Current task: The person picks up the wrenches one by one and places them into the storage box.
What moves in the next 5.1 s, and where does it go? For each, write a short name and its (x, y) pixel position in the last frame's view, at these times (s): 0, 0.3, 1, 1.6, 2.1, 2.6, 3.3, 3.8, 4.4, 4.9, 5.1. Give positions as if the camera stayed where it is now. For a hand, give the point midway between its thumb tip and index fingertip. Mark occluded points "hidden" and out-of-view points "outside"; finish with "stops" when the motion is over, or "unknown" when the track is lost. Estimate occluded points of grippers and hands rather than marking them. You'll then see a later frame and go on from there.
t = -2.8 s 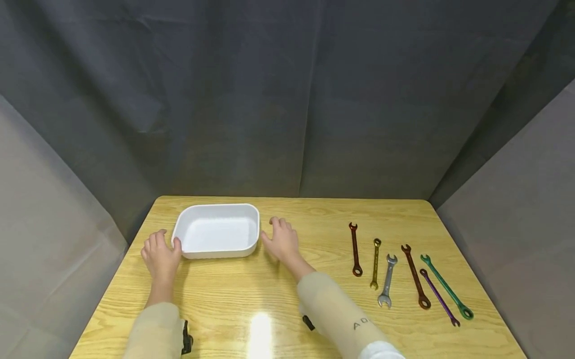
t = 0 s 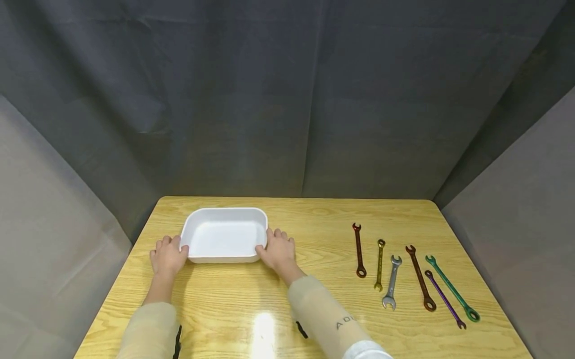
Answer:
white plastic storage box: (225, 235) (227, 236) (232, 238) (238, 242) (242, 243) (246, 246) (254, 249) (260, 253) (267, 255) (271, 258) (273, 259)
right hand: (273, 235) (275, 237) (281, 240) (287, 245) (292, 249) (296, 251) (304, 255) (311, 260) (317, 261) (322, 262) (324, 264)

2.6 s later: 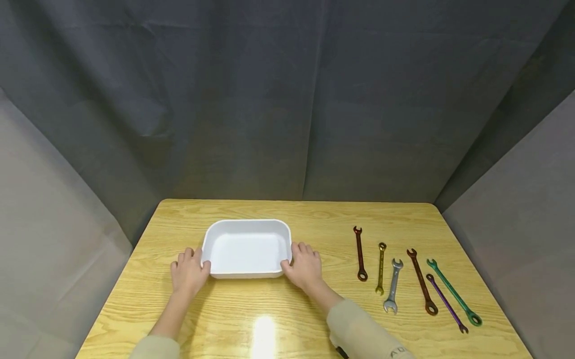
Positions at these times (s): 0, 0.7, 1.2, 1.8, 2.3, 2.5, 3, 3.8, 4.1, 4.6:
white plastic storage box: (247, 248) (255, 252) (261, 255) (268, 258) (272, 261) (274, 262) (281, 265) (286, 268) (289, 270) (291, 271)
left hand: (215, 252) (223, 256) (228, 260) (234, 263) (238, 266) (240, 267) (247, 269) (252, 273) (254, 275) (256, 276)
right hand: (297, 254) (305, 257) (312, 263) (318, 264) (323, 265) (325, 267) (332, 271) (338, 274) (341, 277) (344, 280)

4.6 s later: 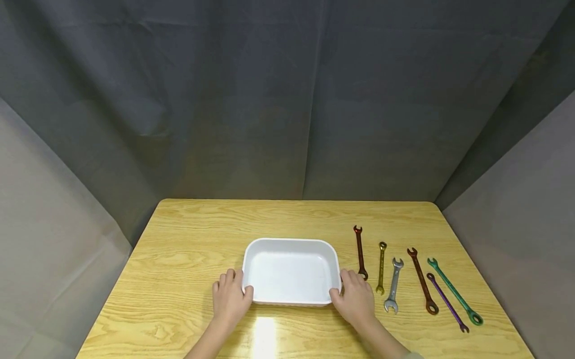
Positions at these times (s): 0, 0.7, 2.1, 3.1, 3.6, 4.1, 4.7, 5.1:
right hand: (344, 279) (344, 278) (349, 265) (358, 244) (364, 245) stops

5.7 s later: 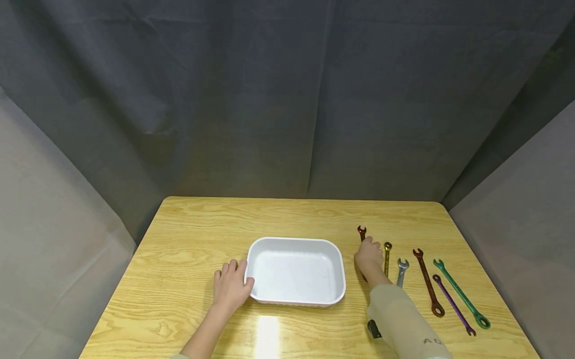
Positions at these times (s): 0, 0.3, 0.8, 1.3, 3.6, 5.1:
red combination wrench: (366, 253) (366, 254) (367, 256) (365, 253) (325, 250) (302, 273)
right hand: (371, 245) (370, 247) (371, 252) (369, 249) (331, 248) (310, 271)

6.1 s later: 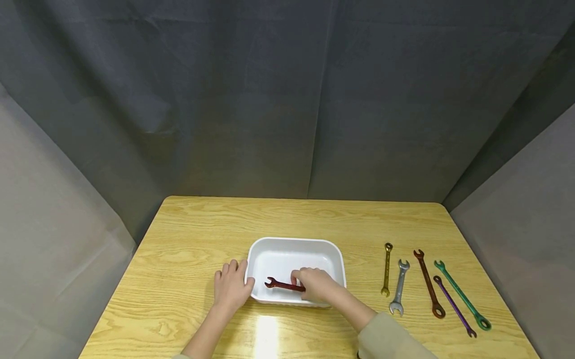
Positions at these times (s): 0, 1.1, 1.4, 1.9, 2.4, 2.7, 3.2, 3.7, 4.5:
right hand: (308, 287) (307, 294) (307, 293) (308, 293) (306, 285) (305, 277) (312, 258) (331, 244) (358, 238)

